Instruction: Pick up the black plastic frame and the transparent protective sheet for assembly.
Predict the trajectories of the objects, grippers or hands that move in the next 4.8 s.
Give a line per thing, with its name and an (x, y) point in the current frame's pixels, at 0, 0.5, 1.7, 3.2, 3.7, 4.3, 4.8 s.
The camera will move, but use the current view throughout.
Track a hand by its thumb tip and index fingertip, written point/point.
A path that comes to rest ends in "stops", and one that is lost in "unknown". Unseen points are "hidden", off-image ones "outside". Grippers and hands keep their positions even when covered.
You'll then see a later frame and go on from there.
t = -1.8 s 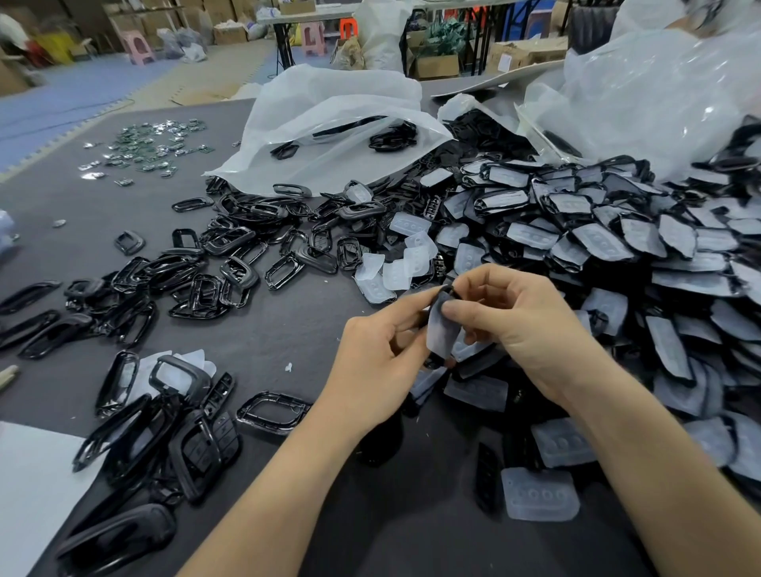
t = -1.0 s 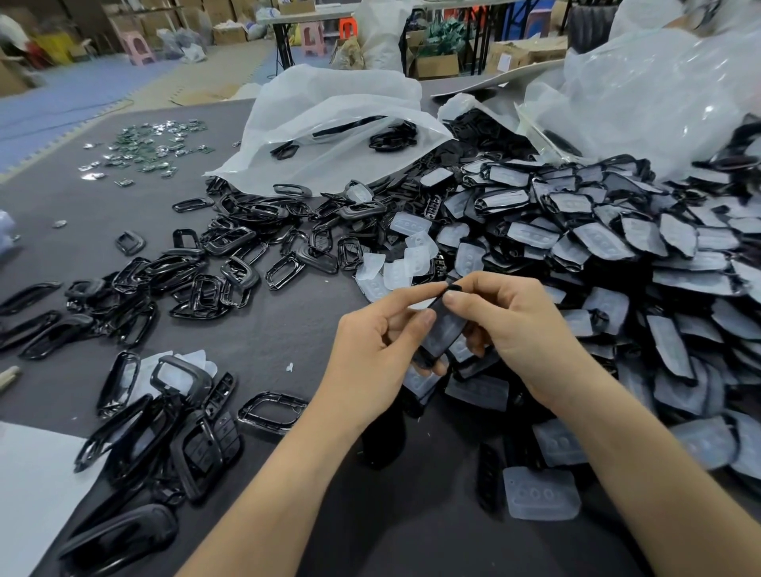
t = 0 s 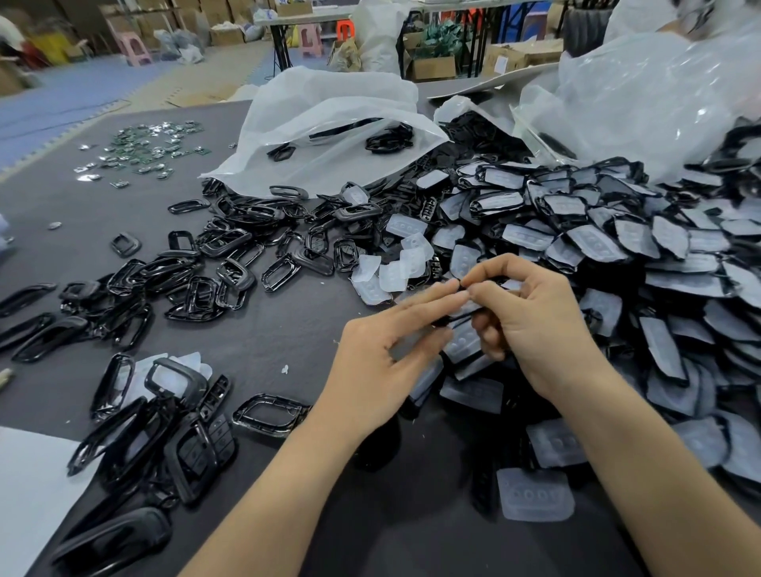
black plastic key fob frame: (458, 307) (430, 296) (444, 290) (430, 284) (443, 299) (438, 303) (431, 301)
left hand: (450, 330)/(463, 287) (408, 299)/(430, 286) (409, 304)/(430, 294) (413, 303)/(414, 290) (406, 317)/(437, 307) (439, 320)/(441, 271) (425, 312)/(433, 265)
right hand: (466, 287)/(465, 286) (450, 279)/(448, 294) (472, 264)/(445, 279) (470, 276)/(453, 284) (463, 279)/(465, 266) (451, 282)/(451, 284) (450, 283)/(450, 267)

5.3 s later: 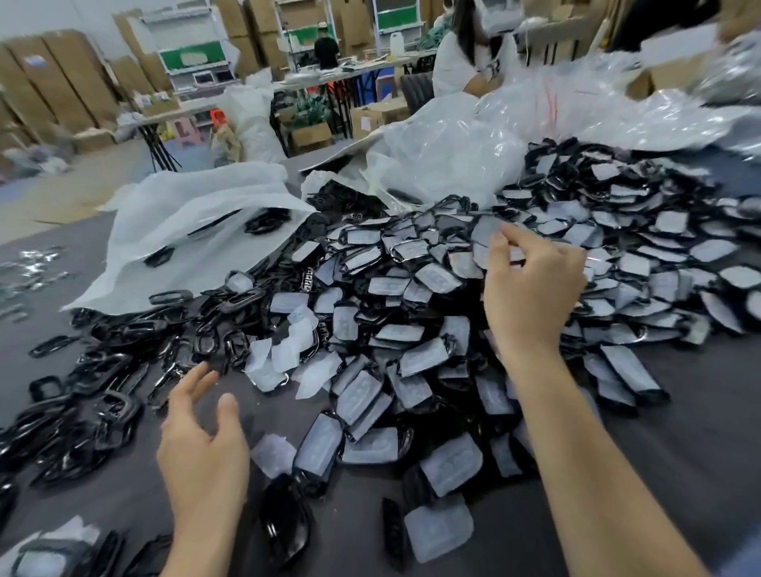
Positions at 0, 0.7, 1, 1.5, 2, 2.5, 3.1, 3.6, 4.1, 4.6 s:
black plastic key fob frame: hidden hidden hidden hidden hidden hidden hidden (213, 357) (276, 411) (331, 401)
translucent protective sheet: hidden hidden hidden hidden (250, 334) (417, 401) (425, 377) (377, 464) (370, 472) (369, 467)
left hand: (226, 393)/(213, 359) (276, 399)/(252, 357) (283, 393)/(263, 357) (274, 369)/(280, 354) (227, 330)/(237, 320) (400, 382)/(411, 352) (227, 369)/(228, 348) (211, 360)/(213, 326) (262, 404)/(260, 375) (330, 416)/(331, 372)
right hand: (506, 232)/(504, 222) (361, 322)/(357, 315) (353, 364)/(347, 363) (444, 378)/(428, 379) (447, 380)/(429, 380) (418, 403)/(414, 364) (432, 393)/(410, 393) (405, 533)/(377, 511) (376, 540)/(384, 522) (383, 530)/(392, 512)

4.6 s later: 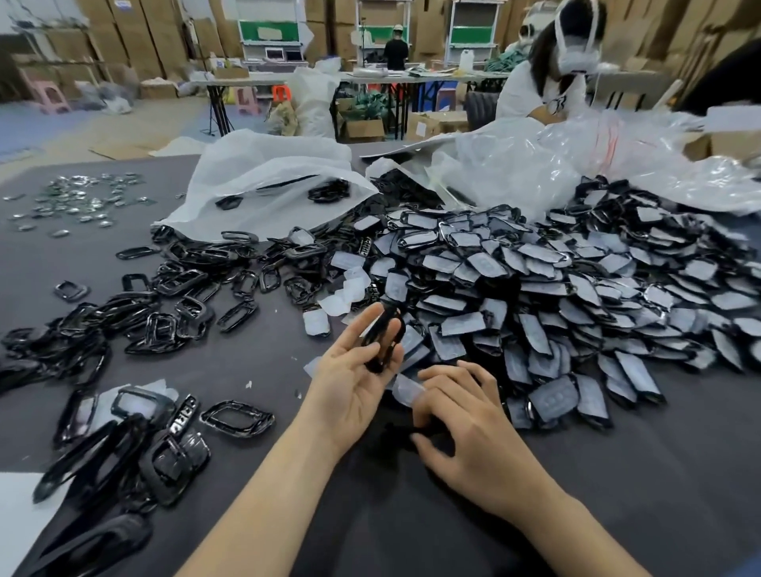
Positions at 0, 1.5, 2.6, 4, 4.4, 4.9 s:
black plastic key fob frame: (382, 337) (449, 371) (475, 370) (445, 372) (450, 375) (450, 376)
translucent protective sheet: (407, 390) (494, 380) (517, 352) (487, 355) (486, 363) (490, 362)
black button insert: hidden hidden (491, 364) (458, 373) hidden hidden
left hand: (378, 350)/(388, 313) (447, 362)/(440, 388) (442, 365)/(453, 366) (444, 373)/(463, 350) (451, 374)/(463, 348) (448, 379)/(458, 359)
right hand: (409, 440)/(420, 427) (495, 361)/(513, 397) (490, 364)/(489, 367) (476, 365)/(458, 370) (481, 363)/(463, 383) (471, 366)/(462, 383)

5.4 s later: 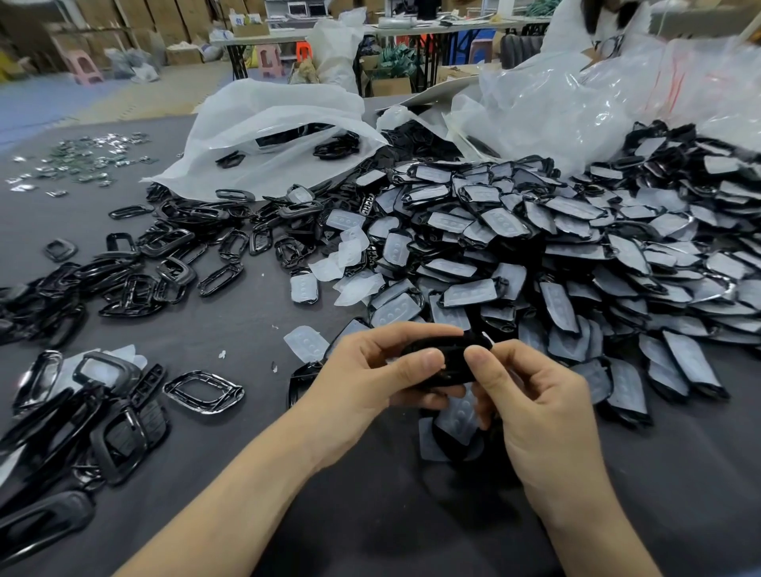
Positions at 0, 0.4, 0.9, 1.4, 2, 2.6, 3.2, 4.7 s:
black plastic key fob frame: (442, 359) (438, 371) (438, 362) (431, 348) (419, 344) (418, 344) (420, 346) (438, 363)
translucent protective sheet: (490, 342) (487, 341) (483, 340) (501, 353) (501, 348) (499, 333) (492, 365) (453, 374)
left hand: (451, 352)/(466, 329) (446, 372)/(458, 355) (444, 364)/(447, 363) (423, 353)/(440, 337) (410, 348)/(429, 315) (409, 347)/(429, 315) (411, 348)/(430, 316) (447, 370)/(469, 339)
right hand: (470, 351)/(467, 386) (450, 374)/(449, 376) (451, 361)/(454, 370) (489, 349)/(475, 319) (513, 330)/(487, 342) (493, 348)/(502, 299) (498, 337)/(491, 342) (462, 357)/(470, 355)

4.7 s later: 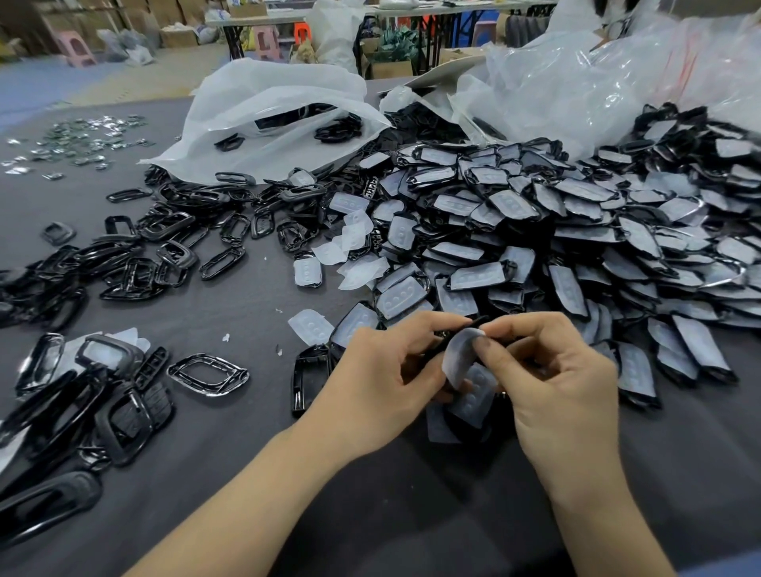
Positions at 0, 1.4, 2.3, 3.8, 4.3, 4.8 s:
black plastic key fob frame: (446, 345) (461, 359) (458, 363) (476, 337) (468, 338) (465, 327)
translucent protective sheet: (461, 356) (466, 359) (459, 371) hidden hidden hidden
left hand: (455, 352)/(478, 320) (452, 334)/(480, 328) (450, 347)/(476, 344) (442, 326)/(465, 333) (436, 322)/(454, 339) (411, 304)/(445, 315)
right hand: (470, 339)/(480, 336) (478, 340)/(499, 327) (468, 343)/(467, 345) (519, 326)/(482, 329) (512, 327)/(477, 335) (521, 337)/(503, 336)

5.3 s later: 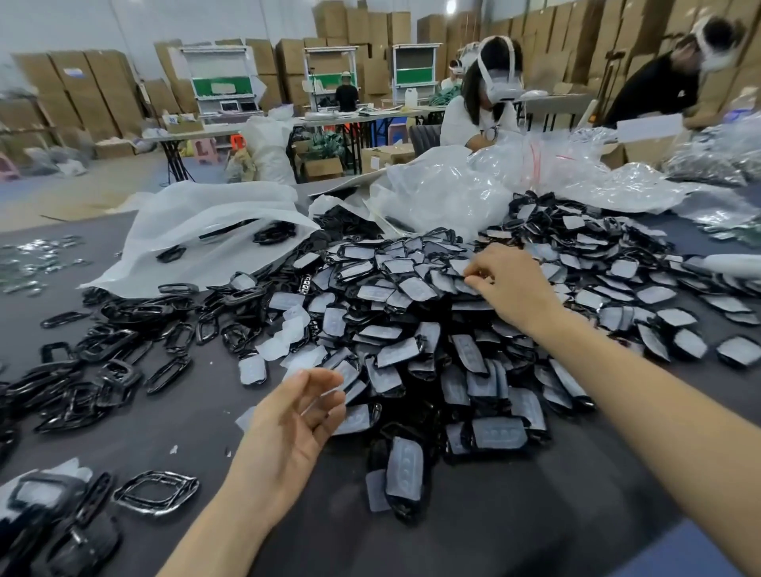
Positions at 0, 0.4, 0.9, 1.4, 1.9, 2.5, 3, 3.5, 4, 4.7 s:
black plastic key fob frame: hidden hidden hidden (230, 339) (223, 365) (156, 380) (291, 398) (290, 392) (291, 372) (299, 352)
black button insert: hidden hidden hidden hidden hidden hidden hidden (342, 372) (320, 336) (330, 333)
left hand: (305, 373)/(329, 379) (259, 403)/(260, 372) (216, 351)/(240, 324) (212, 353)/(230, 343) (211, 353)/(225, 360) (129, 370)/(131, 356) (274, 365)/(289, 356) (291, 368)/(283, 354) (283, 360)/(281, 337) (305, 365)/(311, 343)
right hand: (469, 274)/(467, 273) (366, 316)/(361, 313) (289, 411)/(285, 405) (332, 378)/(313, 385) (353, 357)/(342, 365) (354, 348)/(337, 358) (374, 442)/(343, 450) (347, 390)/(348, 376) (329, 338)/(324, 348) (338, 328)/(326, 342)

